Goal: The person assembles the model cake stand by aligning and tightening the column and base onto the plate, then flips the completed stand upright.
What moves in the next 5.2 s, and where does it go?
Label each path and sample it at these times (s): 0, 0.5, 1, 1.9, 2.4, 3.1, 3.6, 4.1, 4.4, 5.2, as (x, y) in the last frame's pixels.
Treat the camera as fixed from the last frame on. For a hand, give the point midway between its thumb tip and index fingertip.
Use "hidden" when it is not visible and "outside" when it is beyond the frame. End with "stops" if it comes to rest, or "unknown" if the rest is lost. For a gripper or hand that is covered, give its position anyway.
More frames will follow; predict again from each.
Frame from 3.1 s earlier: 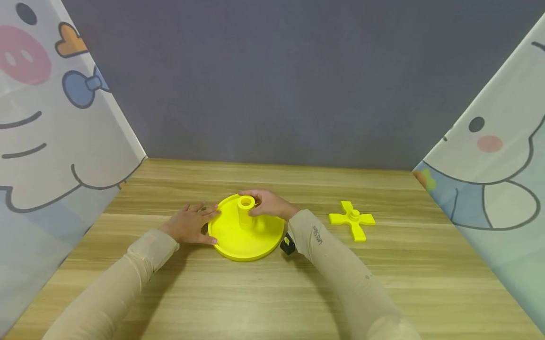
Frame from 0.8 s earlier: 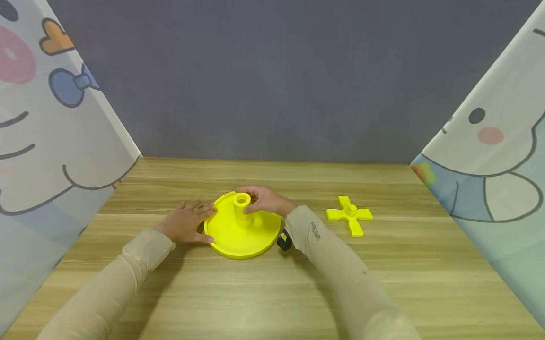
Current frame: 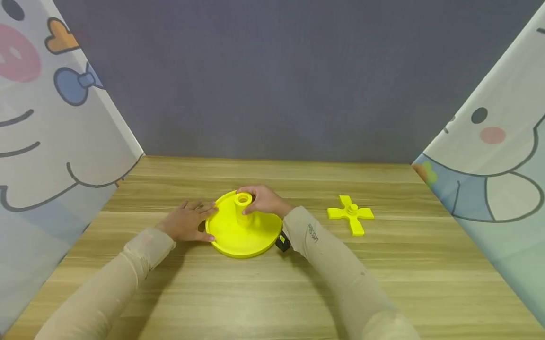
yellow cross-shaped base: (352, 212) (352, 212) (352, 212) (352, 213) (352, 213) (352, 214) (352, 209) (352, 211) (347, 210) (331, 204)
right hand: (236, 205) (285, 195) (350, 191) (363, 212) (362, 215) (362, 217) (364, 215) (364, 214) (363, 212) (355, 205)

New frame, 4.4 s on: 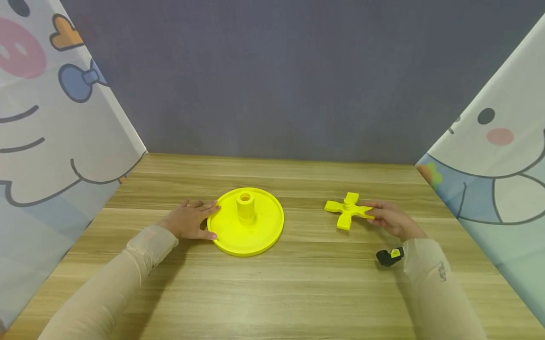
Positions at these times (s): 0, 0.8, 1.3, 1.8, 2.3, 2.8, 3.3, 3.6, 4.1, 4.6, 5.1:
yellow cross-shaped base: (348, 210) (333, 204) (321, 194) (306, 189) (282, 187) (267, 186) (260, 186) (257, 185) (250, 189) (247, 188) (244, 188)
right hand: (365, 212) (357, 204) (345, 198) (326, 193) (299, 189) (283, 188) (275, 189) (271, 190) (263, 196) (260, 201) (257, 205)

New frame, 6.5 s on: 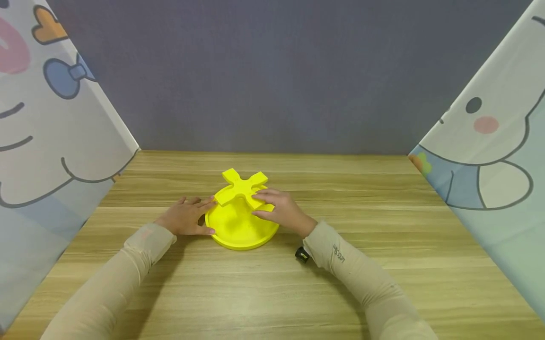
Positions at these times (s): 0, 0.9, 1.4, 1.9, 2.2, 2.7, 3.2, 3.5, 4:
right hand: (251, 209) (259, 182) (258, 189) (254, 201) (249, 205) (261, 182) (260, 185) (257, 196) (257, 183)

